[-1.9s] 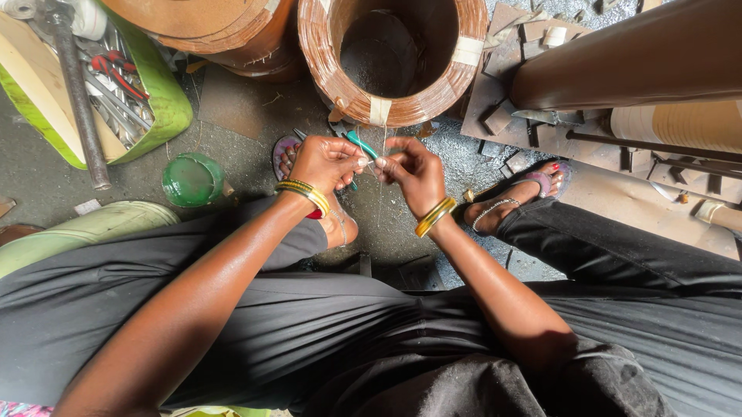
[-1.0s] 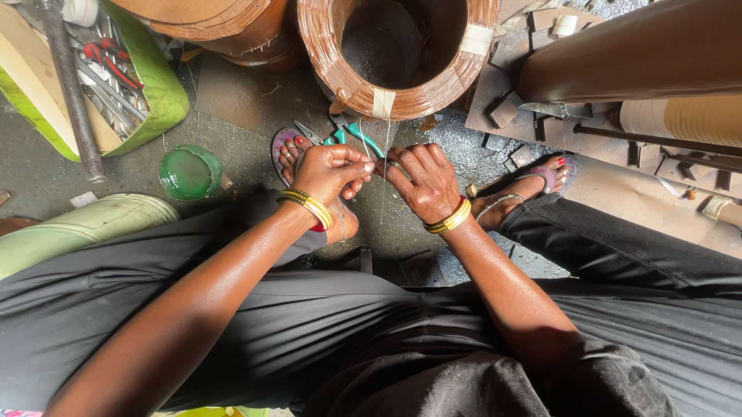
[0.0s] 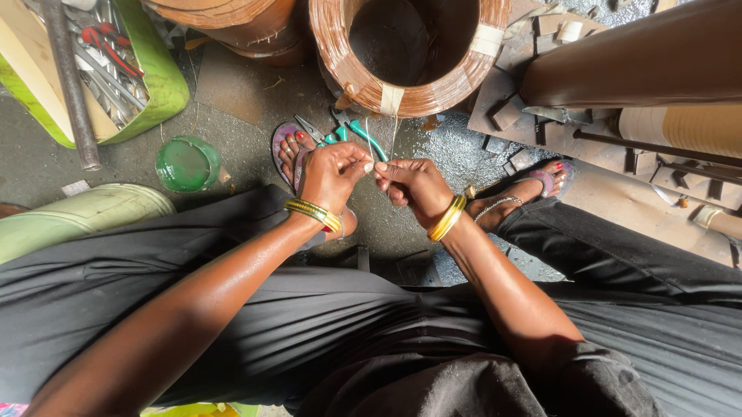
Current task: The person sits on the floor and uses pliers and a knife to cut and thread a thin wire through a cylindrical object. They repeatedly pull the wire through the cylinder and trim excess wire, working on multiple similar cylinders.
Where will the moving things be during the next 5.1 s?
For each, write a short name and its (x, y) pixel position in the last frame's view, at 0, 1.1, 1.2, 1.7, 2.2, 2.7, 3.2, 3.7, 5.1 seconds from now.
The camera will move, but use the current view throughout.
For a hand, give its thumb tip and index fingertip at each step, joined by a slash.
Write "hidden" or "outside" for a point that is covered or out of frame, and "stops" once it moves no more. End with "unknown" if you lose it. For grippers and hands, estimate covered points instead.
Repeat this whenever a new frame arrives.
thin silvery wire: (374, 163) (378, 164) (376, 164) (377, 164) (378, 165) (376, 165) (371, 164) (372, 165) (360, 157)
left hand: (371, 166)/(371, 163) (372, 165)/(371, 161) (372, 166)/(371, 162) (372, 167)/(370, 163) (371, 166)/(369, 163) (369, 168)/(367, 165) (364, 165)/(363, 163) (367, 166)/(366, 162) (352, 154)/(352, 152)
right hand: (380, 170)/(382, 169) (383, 172)/(391, 169) (380, 170)/(387, 173) (384, 174)/(388, 166) (386, 177)/(394, 163) (389, 170)/(394, 159) (381, 168)/(387, 167) (379, 164)/(374, 178) (374, 147)/(369, 158)

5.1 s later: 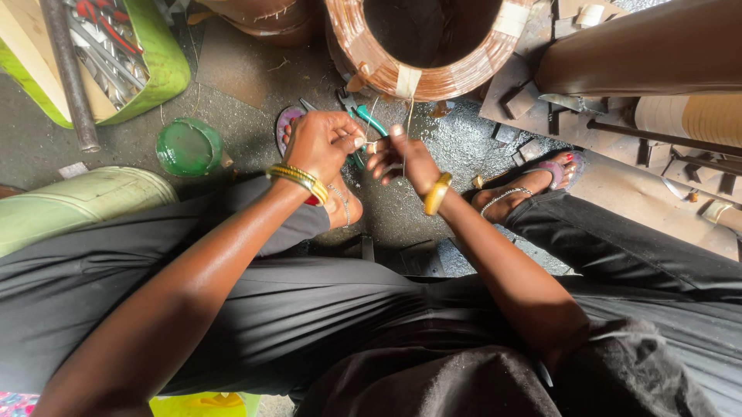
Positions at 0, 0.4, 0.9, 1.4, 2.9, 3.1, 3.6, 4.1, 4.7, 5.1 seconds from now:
teal-handled cutting pliers: (359, 112) (364, 114) (406, 200) (399, 190) (408, 172) (405, 162) (392, 131) stops
thin silvery wire: (369, 144) (379, 147) (393, 149) (390, 149) (377, 149) (376, 148) (360, 142) (363, 139) (335, 162) hidden
left hand: (361, 140)/(360, 138) (370, 145)/(369, 140) (386, 149)/(382, 150) (385, 149)/(383, 150) (371, 150)/(372, 152) (371, 149)/(370, 151) (359, 141)/(362, 147) (355, 146)/(356, 150) (297, 204)/(295, 208) (220, 179)/(207, 174)
right hand: (383, 133)/(377, 145) (345, 136)/(362, 109) (400, 228)/(390, 199) (387, 207)/(384, 192) (403, 183)/(405, 180) (391, 174)/(404, 166) (367, 153)/(363, 131) (367, 145)/(363, 139) (354, 143)/(350, 139) (353, 135)/(348, 130)

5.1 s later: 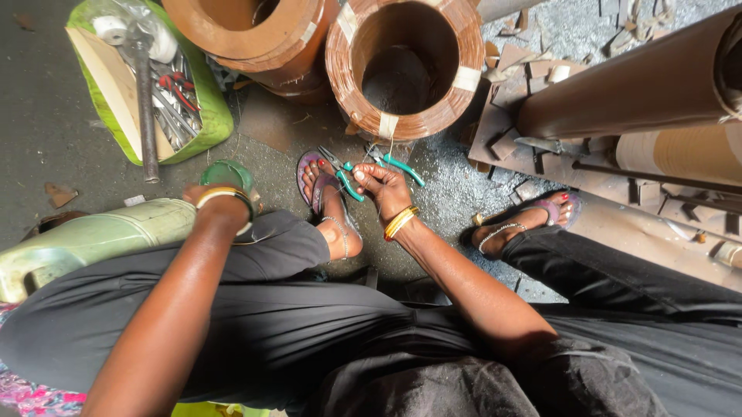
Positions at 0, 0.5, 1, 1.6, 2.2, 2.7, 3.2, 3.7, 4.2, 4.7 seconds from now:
brown cylindrical coil with white tape strips: (403, 67) (402, 60) (404, 54) outside outside outside stops
glossy brown cylindrical coil: hidden hidden hidden hidden (387, 86) (389, 88) (409, 116) (395, 126) (397, 122) (399, 120)
left hand: (244, 207)/(234, 203) (380, 94)/(386, 79) (437, 109)/(429, 94) (422, 104)/(378, 34) outside (442, 127)/(420, 99) (392, 143)/(396, 112) (422, 114)/(433, 96) (405, 130)/(397, 123) (409, 113)/(412, 120)
right hand: (353, 171)/(350, 167) (418, 163)/(416, 153) (428, 148)/(427, 119) (451, 131)/(482, 87) (416, 133)/(418, 114) (437, 144)/(436, 136) (434, 124)/(424, 116) (396, 152)/(403, 133) (398, 150)/(409, 137) (409, 220)/(418, 213)

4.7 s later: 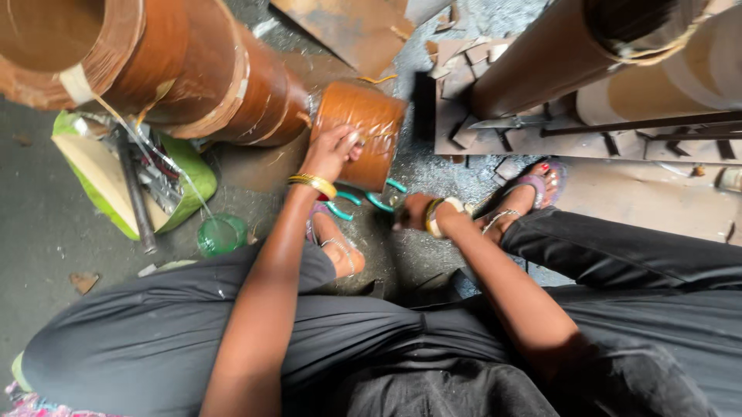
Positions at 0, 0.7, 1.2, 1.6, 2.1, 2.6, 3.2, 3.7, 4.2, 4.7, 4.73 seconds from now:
teal-handled cutting pliers: (380, 197) (354, 197) (388, 203) (379, 173) (386, 168) (375, 187) (410, 129) (412, 131) (411, 128) (407, 172) (403, 169)
left hand: (362, 127)/(368, 132) (376, 121)/(377, 126) (373, 125)/(374, 131) (370, 130)/(371, 137) (370, 137)/(370, 142) (361, 129)/(353, 149) (382, 134)/(373, 144) (383, 145)/(370, 139) (360, 126)/(362, 138) (379, 132)/(380, 133) (380, 131)/(381, 132)
right hand: (397, 226)/(406, 216) (367, 199)/(357, 173) (378, 215)/(371, 210) (373, 182)/(364, 181) (373, 174)/(376, 182) (366, 197)/(366, 201) (380, 140)/(395, 131) (381, 144)/(404, 129) (378, 138)/(400, 123) (392, 177)/(391, 183) (391, 176)/(388, 181)

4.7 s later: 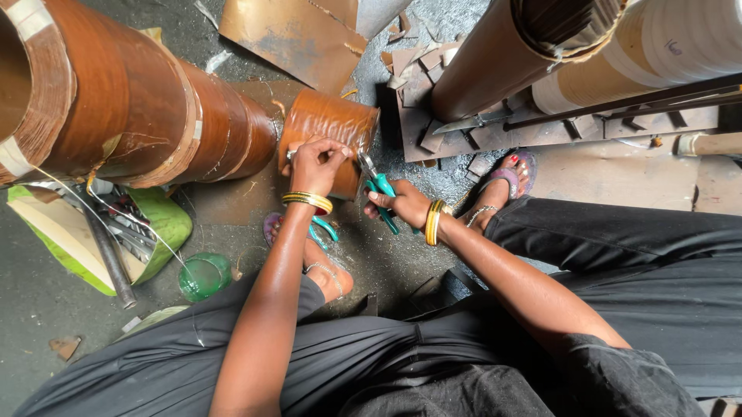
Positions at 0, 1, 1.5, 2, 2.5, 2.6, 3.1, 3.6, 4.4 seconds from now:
teal-handled cutting pliers: (377, 182) (376, 162) (378, 161) (375, 200) (385, 170) (395, 149) (386, 135) (386, 141) (385, 148)
left hand: (347, 147)/(349, 147) (353, 135)/(347, 127) (358, 134)/(348, 130) (348, 125)/(346, 140) (352, 122)/(350, 129) (352, 124)/(350, 132) (352, 143)/(349, 149) (348, 152)/(341, 143) (353, 158)/(343, 169)
right hand: (366, 190)/(365, 195) (371, 166)/(363, 174) (365, 165)/(378, 178) (370, 213)/(383, 220) (375, 177)/(389, 191) (375, 154)/(381, 168) (357, 128)/(368, 122) (358, 139)/(368, 134) (356, 147)/(363, 146)

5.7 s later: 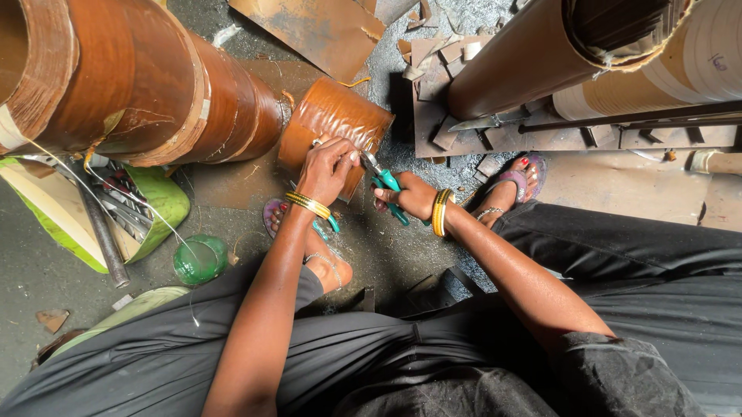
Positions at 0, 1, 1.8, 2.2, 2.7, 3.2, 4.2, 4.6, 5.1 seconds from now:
teal-handled cutting pliers: (383, 180) (379, 185) (439, 134) (446, 133) stops
steel knife: (480, 123) (480, 123) (480, 123) (480, 123) (488, 122) (381, 157) (366, 157) (358, 169) (387, 142)
left hand: (352, 153)/(350, 159) (353, 159)/(344, 163) (364, 144)/(357, 149) (364, 147)/(355, 152) (359, 165)/(353, 170) (357, 167)/(356, 172) (358, 171)/(360, 175) (358, 174)/(358, 178) (350, 175)/(355, 186)
right hand: (373, 192)/(377, 200) (367, 197)/(377, 207) (439, 147)/(455, 131) (453, 143)/(475, 130) (505, 126)/(502, 103) (397, 170)/(407, 170) (375, 168)/(388, 177) (372, 172)/(385, 179) (395, 159)/(400, 167)

